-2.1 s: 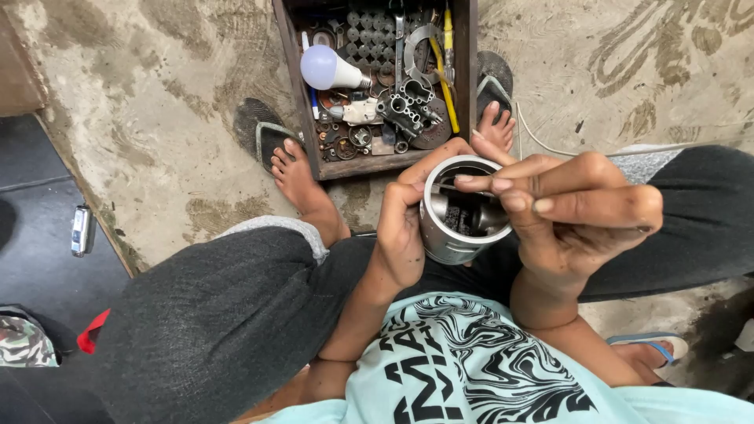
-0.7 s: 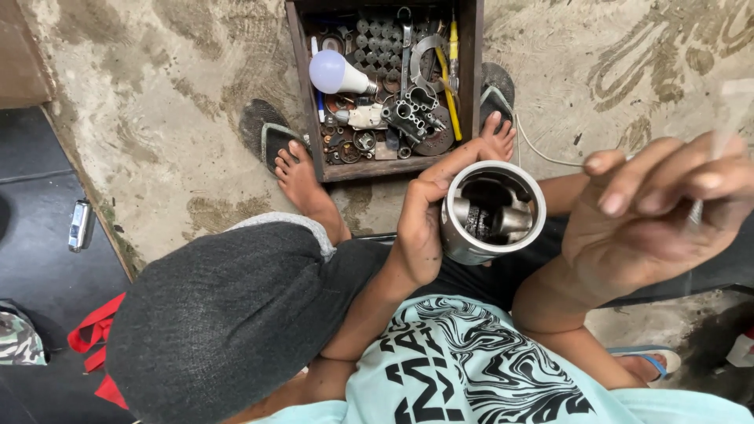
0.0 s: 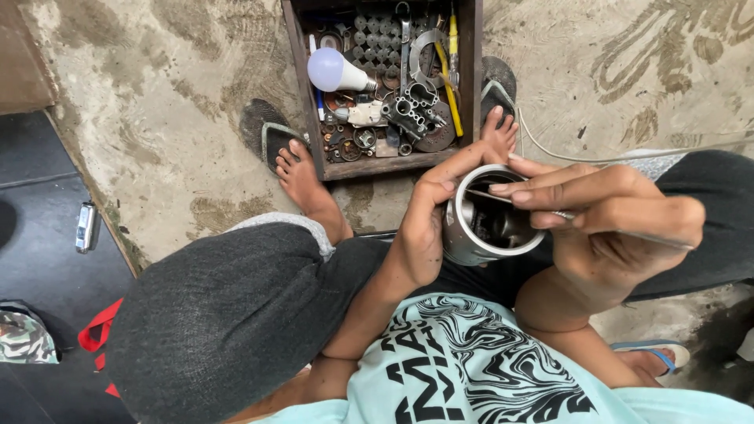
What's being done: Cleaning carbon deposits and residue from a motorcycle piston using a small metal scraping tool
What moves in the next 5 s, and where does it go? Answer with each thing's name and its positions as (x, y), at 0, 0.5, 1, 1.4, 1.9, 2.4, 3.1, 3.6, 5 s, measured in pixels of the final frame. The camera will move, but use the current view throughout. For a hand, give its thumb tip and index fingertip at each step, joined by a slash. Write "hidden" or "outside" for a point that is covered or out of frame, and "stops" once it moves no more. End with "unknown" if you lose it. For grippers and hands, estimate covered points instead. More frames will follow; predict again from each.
gray metal piston: (492, 216) (496, 214) (491, 210) (497, 200) (498, 201) (498, 206) (495, 205) (493, 203) (498, 207)
thin metal scraping tool: (575, 217) (557, 236) (558, 247) (589, 217) (590, 224) (592, 217) (588, 214) (581, 203) (598, 197)
left hand: (455, 191)/(515, 179) (465, 189)/(518, 193) (455, 192)/(499, 179) (539, 254)/(505, 132) (545, 246)/(506, 136) (543, 247)/(508, 150) (535, 241)/(502, 168) (534, 235)/(500, 177) (538, 238)/(505, 139)
right hand: (539, 206)/(569, 248) (545, 245)/(550, 259) (529, 259)/(537, 265) (542, 235)/(577, 231) (557, 238)/(593, 224) (564, 251)/(612, 213) (543, 233)/(594, 212) (541, 208)/(601, 200) (553, 205)/(623, 190)

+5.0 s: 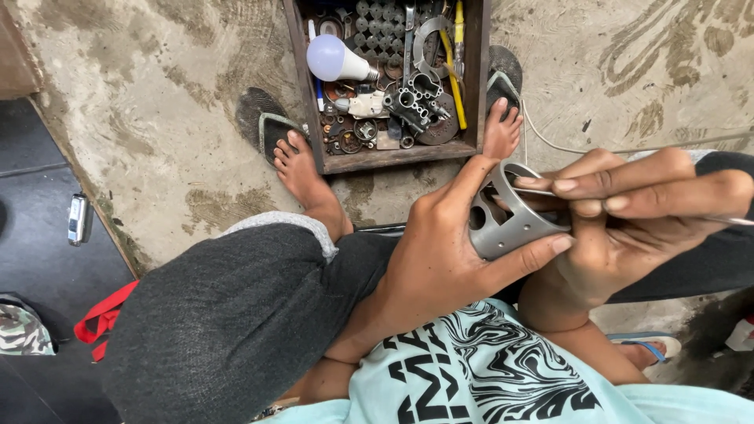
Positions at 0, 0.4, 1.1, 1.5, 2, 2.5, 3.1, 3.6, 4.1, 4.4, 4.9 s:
gray metal piston: (512, 213) (511, 215) (513, 218) (508, 215) (501, 211) (498, 208) (496, 206) (492, 198) (498, 209) (498, 210) (493, 207)
thin metal scraping tool: (619, 204) (609, 203) (616, 200) (622, 195) (607, 185) (588, 178) (580, 177) (576, 168) (579, 182) stops
left hand: (555, 248)/(521, 140) (556, 249)/(521, 135) (559, 255)/(523, 132) (553, 254)/(519, 136) (546, 245)/(517, 183) (540, 238)/(507, 187) (540, 237)/(506, 182) (537, 222)/(496, 173) (544, 240)/(504, 176) (547, 242)/(505, 178) (539, 235)/(498, 180)
right hand: (569, 210)/(646, 197) (560, 201)/(631, 197) (569, 196)/(637, 197) (570, 184)/(641, 189) (567, 169)/(628, 179) (552, 162)/(603, 170) (539, 169)/(594, 173) (537, 157)/(590, 162) (542, 184)/(594, 179) (547, 181)/(599, 175) (530, 203)/(582, 188)

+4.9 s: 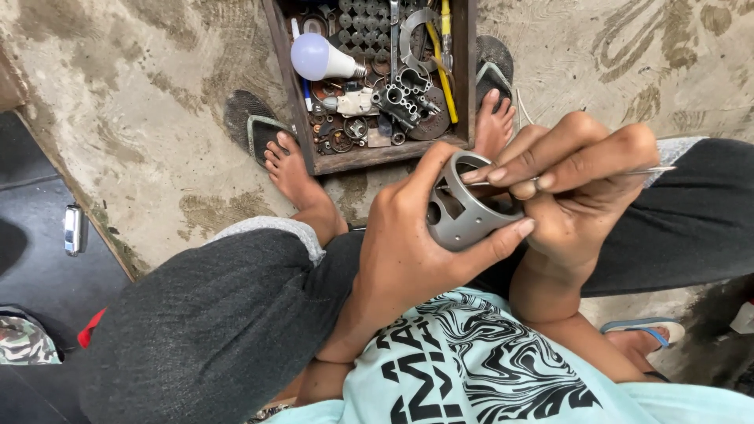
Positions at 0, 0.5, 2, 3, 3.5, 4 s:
thin metal scraping tool: (558, 178) (558, 163) (575, 181) (559, 166) (556, 166) (575, 176)
left hand: (520, 230)/(477, 175) (522, 232)/(482, 173) (523, 228)/(479, 127) (521, 225)/(475, 131) (527, 230)/(480, 140) (522, 226)/(481, 138)
right hand: (511, 198)/(563, 180) (518, 155)/(581, 155) (530, 185)/(587, 175) (517, 205)/(572, 161) (528, 164)/(581, 158) (523, 182)/(591, 168)

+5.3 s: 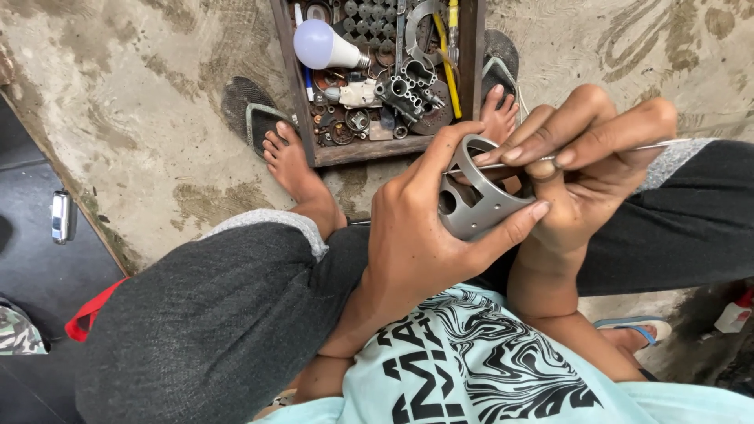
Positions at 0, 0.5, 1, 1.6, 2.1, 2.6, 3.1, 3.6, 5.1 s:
thin metal scraping tool: (563, 158) (567, 161) (592, 174) (579, 175) (578, 169) (594, 164) (588, 162) (584, 160) (578, 155)
right hand: (527, 183)/(584, 149) (541, 160)/(596, 149) (546, 171)/(605, 166) (534, 188)/(590, 168) (533, 167)/(590, 162) (552, 159)/(608, 155) (546, 147)/(606, 155) (547, 152)/(602, 150) (529, 160)/(593, 148)

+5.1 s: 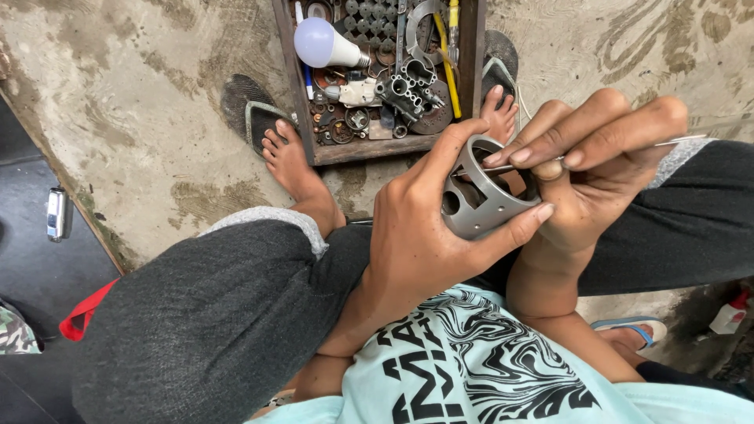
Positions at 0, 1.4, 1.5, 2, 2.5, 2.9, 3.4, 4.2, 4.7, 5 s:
thin metal scraping tool: (580, 155) (587, 179) (586, 180) (578, 193) (590, 189) (577, 181) (592, 179) (581, 181) (580, 177) (574, 170)
left hand: (537, 217)/(494, 123) (536, 224)/(498, 124) (537, 223)/(496, 117) (535, 223)/(495, 125) (534, 216)/(492, 137) (533, 214)/(486, 158) (534, 217)/(488, 153) (533, 217)/(487, 155) (537, 220)/(493, 154) (535, 219)/(489, 165)
right hand: (531, 161)/(595, 148) (547, 184)/(602, 174) (546, 188)/(598, 177) (537, 213)/(593, 189) (546, 185)/(610, 179) (534, 195)/(582, 176) (545, 170)/(606, 167) (527, 173)/(580, 177) (548, 180)/(601, 169) (520, 163)/(582, 168)

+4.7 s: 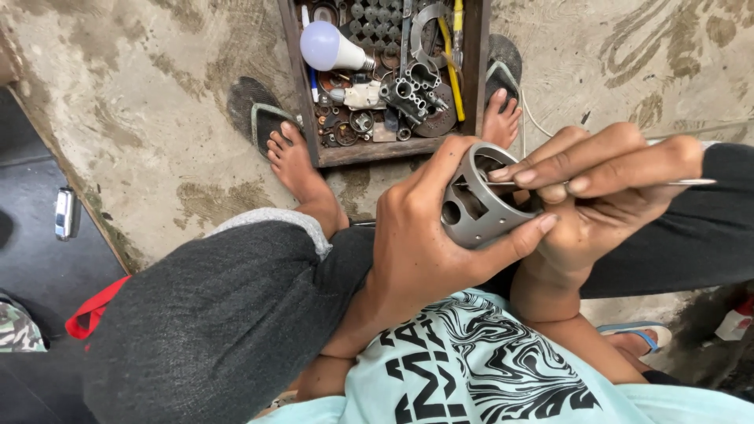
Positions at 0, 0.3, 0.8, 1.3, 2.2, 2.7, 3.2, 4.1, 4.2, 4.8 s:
gray metal piston: (488, 197) (489, 200) (478, 227) (454, 245) (455, 136) (502, 226) (520, 231) (489, 220) (489, 218) (492, 213)
thin metal scraping tool: (584, 183) (579, 175) (565, 231) (580, 324) (475, 261) (540, 293) (589, 312) hidden hidden hidden
left hand: (542, 224)/(498, 158) (539, 223)/(494, 169) (534, 269)/(500, 187) (489, 303)/(482, 208) (499, 152)/(478, 75) (536, 268)/(538, 169) (566, 264)/(559, 159) (533, 233)/(523, 158) (534, 233)/(526, 158) (540, 239)/(527, 156)
right hand: (553, 185)/(605, 174) (526, 167)/(586, 173) (510, 230)/(551, 246) (535, 319)/(541, 314) (458, 251)/(483, 258) (507, 296)/(523, 289) (564, 333)/(554, 300) (530, 291)/(568, 295) (533, 293)/(569, 295) (526, 276)/(576, 292)

